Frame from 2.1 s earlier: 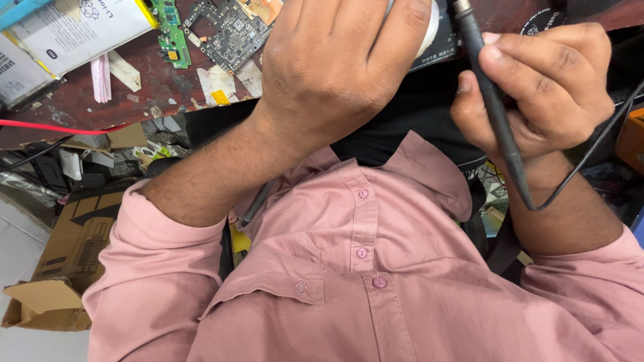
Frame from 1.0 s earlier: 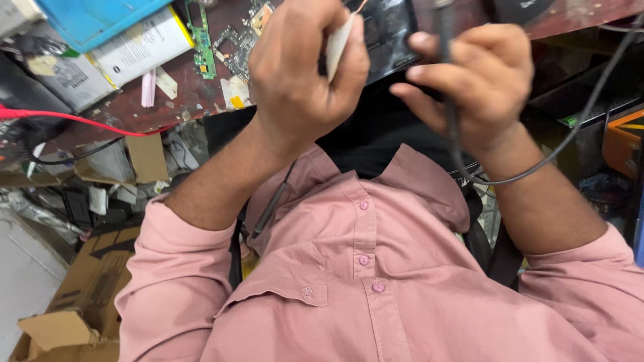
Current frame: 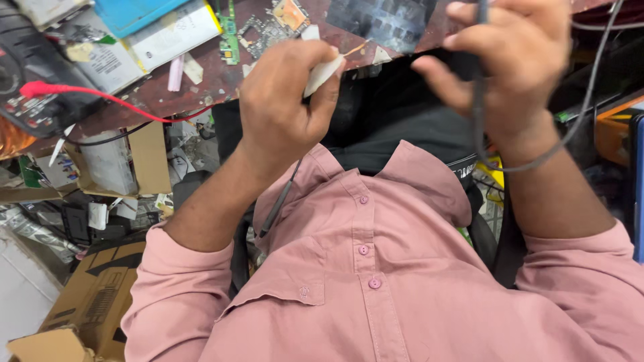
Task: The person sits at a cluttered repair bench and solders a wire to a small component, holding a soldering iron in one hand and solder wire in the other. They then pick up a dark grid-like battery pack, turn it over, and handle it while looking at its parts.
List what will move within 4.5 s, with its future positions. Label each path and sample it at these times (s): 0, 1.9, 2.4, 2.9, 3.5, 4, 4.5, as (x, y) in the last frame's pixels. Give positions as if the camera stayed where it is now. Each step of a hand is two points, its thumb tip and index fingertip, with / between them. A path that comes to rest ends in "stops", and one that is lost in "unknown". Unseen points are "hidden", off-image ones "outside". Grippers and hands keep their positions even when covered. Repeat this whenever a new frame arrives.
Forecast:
white spool of copper solder wick: (323, 74) (354, 76) hidden hidden hidden outside hidden
black grid stencil plate: (380, 18) (380, 18) (380, 18) (380, 18) (380, 18) (380, 18) outside
left hand: (339, 67)/(331, 57) (364, 80)/(361, 61) (370, 65)/(364, 47) (366, 80)/(373, 64) outside (372, 76)/(364, 20) (386, 58)/(390, 29)

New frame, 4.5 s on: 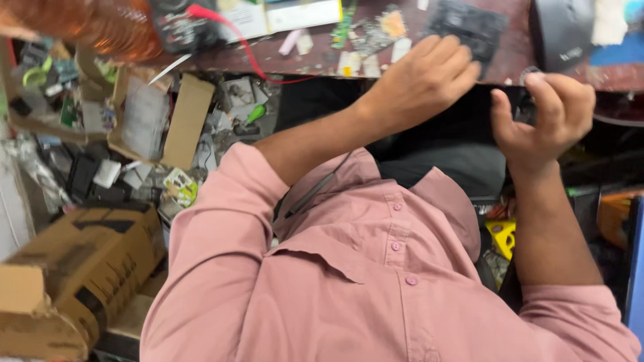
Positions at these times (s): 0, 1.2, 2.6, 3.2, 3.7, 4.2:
black grid stencil plate: (467, 32) (433, 76) (434, 96) (433, 96) (429, 86) (428, 91)
white squeeze bottle with red cap: hidden outside (508, 103) (511, 105) hidden hidden
left hand: (453, 83)/(463, 61) (417, 75)/(422, 59) (425, 69)/(411, 77) (422, 66)/(400, 84) (418, 60)/(434, 45) (423, 70)/(439, 54)
right hand: (497, 92)/(528, 79) outside (493, 116)/(514, 92) (493, 114)/(529, 94) unknown

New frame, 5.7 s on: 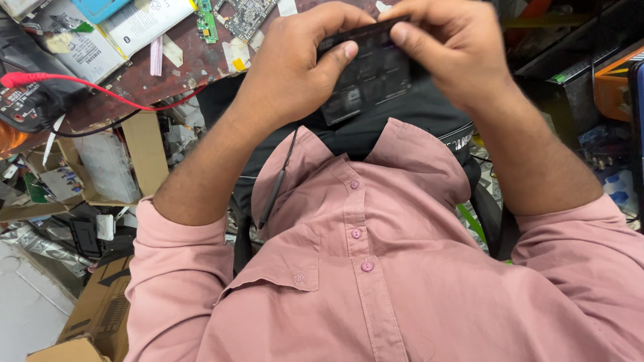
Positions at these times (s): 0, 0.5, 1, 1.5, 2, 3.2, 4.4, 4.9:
black grid stencil plate: (368, 70) (511, 77) (608, 181) (616, 159) (566, 134) hidden (482, 62) (362, 21)
left hand: (354, 47)/(366, 23) (418, 106)/(409, 83) (384, 94)/(389, 89) (400, 116)/(407, 106) (459, 149)/(442, 134) (388, 155)/(389, 148) (401, 115)/(394, 130) (332, 49)/(323, 14)
right hand: (408, 31)/(401, 29) (499, 100)/(508, 109) (591, 195)/(603, 197) (614, 179)/(621, 187) (580, 168)/(561, 108) (582, 190)/(604, 184) (587, 31)/(569, 6) outside

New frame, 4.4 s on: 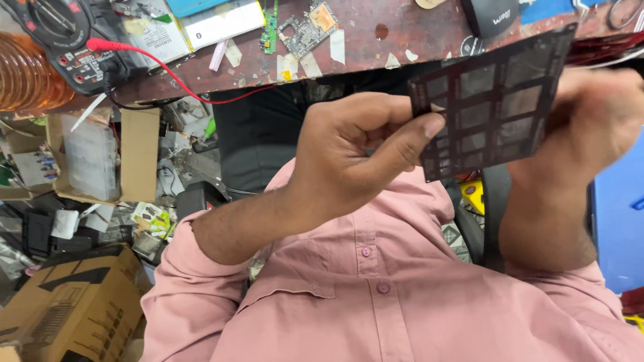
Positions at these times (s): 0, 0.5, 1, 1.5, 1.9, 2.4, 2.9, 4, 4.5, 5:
black grid stencil plate: (488, 104) (401, 60) (403, 82) (407, 88) (402, 72) (409, 87) (412, 93) (421, 97) (428, 99) (431, 88)
white squeeze bottle with red cap: (430, 3) outside (461, 74) (459, 76) (470, 3) (428, 20) stops
left hand: (430, 129)/(418, 143) (373, 76)/(369, 50) (383, 70)/(387, 59) (384, 74)/(388, 68) (371, 56)/(369, 72) (379, 64)/(379, 69) (385, 72)/(378, 71) (379, 74)/(363, 61) (338, 51)/(326, 58) unknown
right hand: (560, 95)/(546, 79) outside (454, 96)/(469, 63) (466, 89)/(481, 59) (455, 12)/outside (422, 85)/(420, 75) (427, 81)/(427, 73) (441, 91)/(439, 77) stops

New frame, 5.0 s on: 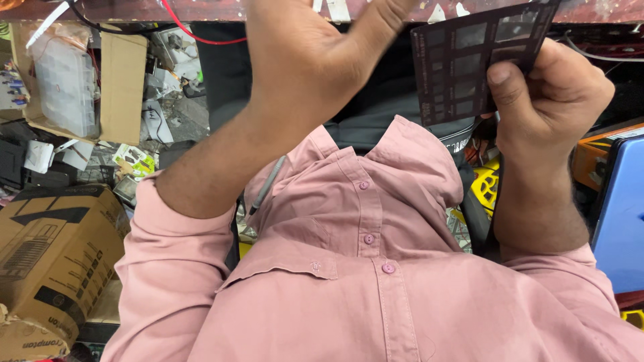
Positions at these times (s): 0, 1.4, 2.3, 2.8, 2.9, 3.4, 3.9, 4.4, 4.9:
black grid stencil plate: (478, 58) (477, 63) (606, 202) outside outside outside outside outside outside
right hand: (490, 64)/(494, 49) (500, 63)/(498, 46) (619, 202)/(631, 200) outside outside outside (597, 173)/(617, 174) outside outside

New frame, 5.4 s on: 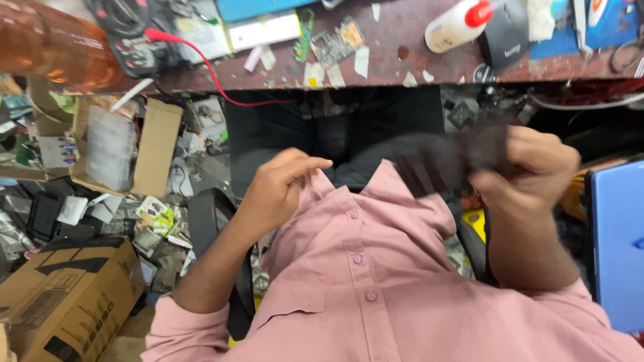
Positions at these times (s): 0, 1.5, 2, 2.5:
black grid stencil plate: (448, 161) (339, 167) (338, 155) (350, 148)
left hand: (306, 170)/(327, 159) (328, 150)/(340, 154) (323, 143)/(331, 146) (334, 138)/(341, 139)

